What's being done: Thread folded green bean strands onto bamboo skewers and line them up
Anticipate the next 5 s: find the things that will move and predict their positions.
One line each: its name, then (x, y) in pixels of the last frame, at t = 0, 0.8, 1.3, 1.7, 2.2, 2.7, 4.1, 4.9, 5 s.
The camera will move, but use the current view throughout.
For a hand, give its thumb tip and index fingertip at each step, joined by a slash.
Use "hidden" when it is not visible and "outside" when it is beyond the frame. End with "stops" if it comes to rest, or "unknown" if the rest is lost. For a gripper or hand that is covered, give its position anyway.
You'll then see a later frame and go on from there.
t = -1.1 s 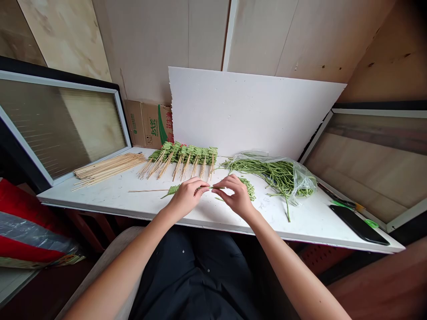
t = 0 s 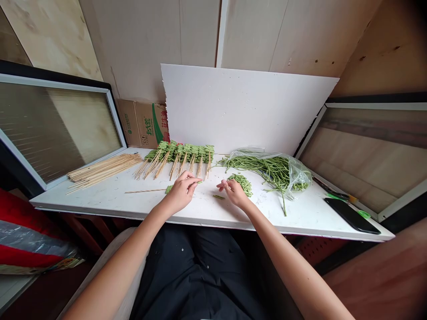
left hand: (198, 183)/(203, 180) (205, 186)/(207, 185) (205, 187)/(207, 190) (200, 186)/(205, 186) (204, 189)/(207, 181) (205, 187)/(207, 185) (203, 191)/(206, 183) (197, 183)/(198, 183) (194, 183)/(196, 183)
right hand: (221, 179)/(218, 192) (209, 187)/(209, 185) (214, 183)/(213, 186) (217, 189)/(219, 193) (209, 189)/(207, 186) (209, 189)/(208, 185) (217, 191)/(217, 194) (207, 205)/(212, 193) (208, 210)/(215, 205)

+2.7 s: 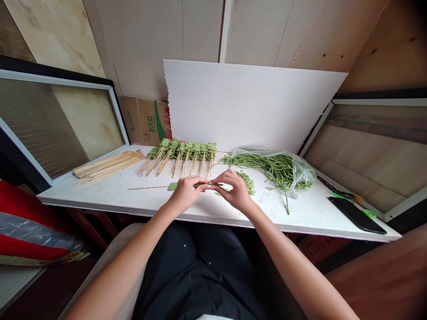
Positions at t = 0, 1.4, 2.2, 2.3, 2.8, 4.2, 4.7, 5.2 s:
long green bean strand: (204, 184) (201, 186) (200, 180) (198, 180) (189, 180) (195, 182) (198, 185) (206, 193)
short green bean piece: hidden hidden (218, 243) (218, 243) (203, 260) hidden hidden hidden
left hand: (208, 185)/(210, 183) (206, 188)/(209, 180) (199, 181)/(201, 181) (197, 180)/(198, 180) (193, 179)/(194, 179) (195, 182)/(196, 182) (200, 185)/(200, 185) (211, 193)/(211, 191)
right hand: (212, 186)/(211, 182) (219, 189)/(220, 192) (210, 203)/(215, 191) (211, 208)/(218, 202) (207, 256)/(208, 254) (222, 204)/(220, 204) (223, 197)/(222, 198) (214, 196)/(212, 192)

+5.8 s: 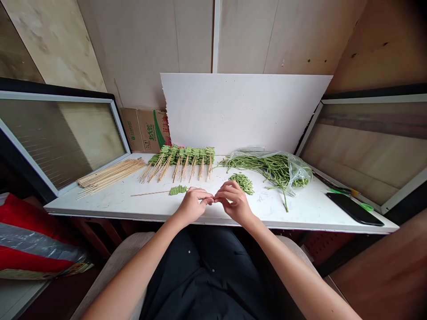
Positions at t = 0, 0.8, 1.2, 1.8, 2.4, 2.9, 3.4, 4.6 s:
bamboo skewer with green bean pieces: (171, 191) (171, 191) (171, 191) (171, 191) (171, 191) (171, 191) (172, 191) (203, 178)
long green bean strand: (207, 198) (208, 191) (212, 194) (212, 196) (207, 192) (211, 189) hidden hidden
short green bean piece: hidden hidden hidden hidden hidden hidden (224, 180) (235, 176)
left hand: (212, 198)/(214, 204) (209, 185)/(207, 186) (215, 193)/(214, 192) (216, 195)/(216, 202) (211, 188)/(210, 192) (204, 188)/(204, 187) (159, 192)/(160, 194) (179, 176)/(183, 179)
right hand: (217, 195)/(213, 199) (212, 197)/(211, 189) (220, 190)/(215, 192) (221, 187)/(220, 191) (233, 180)/(230, 179) (213, 192)/(212, 191) (225, 184)/(224, 182) (237, 176)/(233, 177)

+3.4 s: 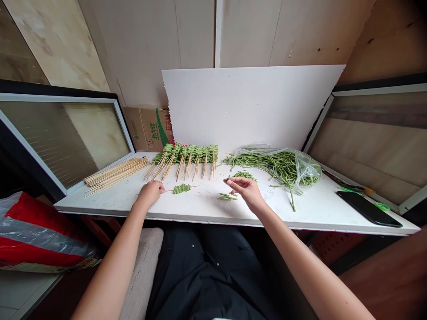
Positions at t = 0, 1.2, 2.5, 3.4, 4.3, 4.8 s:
bamboo skewer with green bean pieces: (175, 189) (206, 176) (207, 177) (207, 177) (210, 178) (207, 178)
short green bean piece: (228, 179) (239, 175) (241, 174) (238, 174) (232, 176) hidden
left hand: (163, 191)/(164, 192) (182, 175)/(186, 178) (183, 175)/(188, 179) (181, 176)/(188, 180) (186, 177)/(192, 181) (187, 180)/(192, 181)
right hand: (229, 182)/(228, 181) (241, 175)/(237, 175) (242, 174)/(238, 174) (239, 173)/(237, 174) (235, 176)/(232, 178) (231, 195)/(229, 196)

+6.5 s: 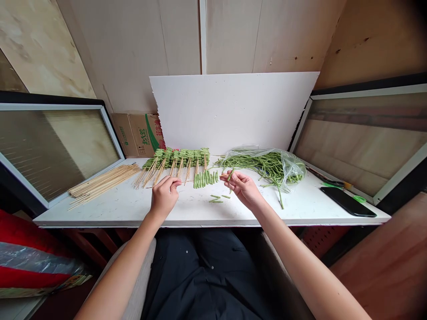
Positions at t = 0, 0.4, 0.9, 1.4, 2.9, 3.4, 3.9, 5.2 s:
short green bean piece: (230, 176) (230, 176) (229, 176) (228, 177) (219, 178) hidden hidden hidden
short green bean piece: hidden hidden hidden hidden hidden (224, 190) (230, 177) (230, 179)
right hand: (233, 174)/(228, 174) (233, 174)/(228, 174) (233, 173)/(228, 173) (230, 175)/(225, 177) (223, 180)/(221, 182) (225, 189)/(225, 191) (232, 175)/(228, 175) (231, 175)/(228, 178)

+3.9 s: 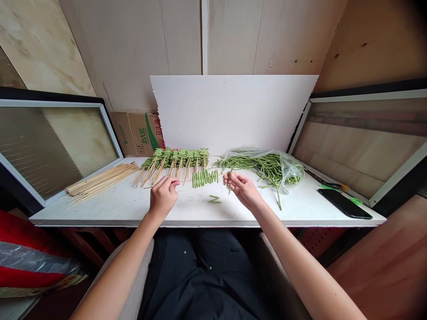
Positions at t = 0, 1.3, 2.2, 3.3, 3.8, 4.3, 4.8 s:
short green bean piece: (230, 178) (230, 179) (226, 179) (219, 179) hidden hidden hidden
short green bean piece: hidden hidden hidden hidden (214, 199) (223, 181) (226, 179)
left hand: (173, 181)/(179, 184) (172, 183)/(180, 185) (165, 186)/(178, 185) (167, 185)/(178, 185) (171, 185)/(179, 185) stops
right hand: (231, 175)/(227, 175) (231, 176)/(227, 179) (229, 180)/(224, 182) (221, 188)/(217, 184) (217, 197)/(216, 199) (226, 181)/(222, 181) (228, 178)/(224, 178)

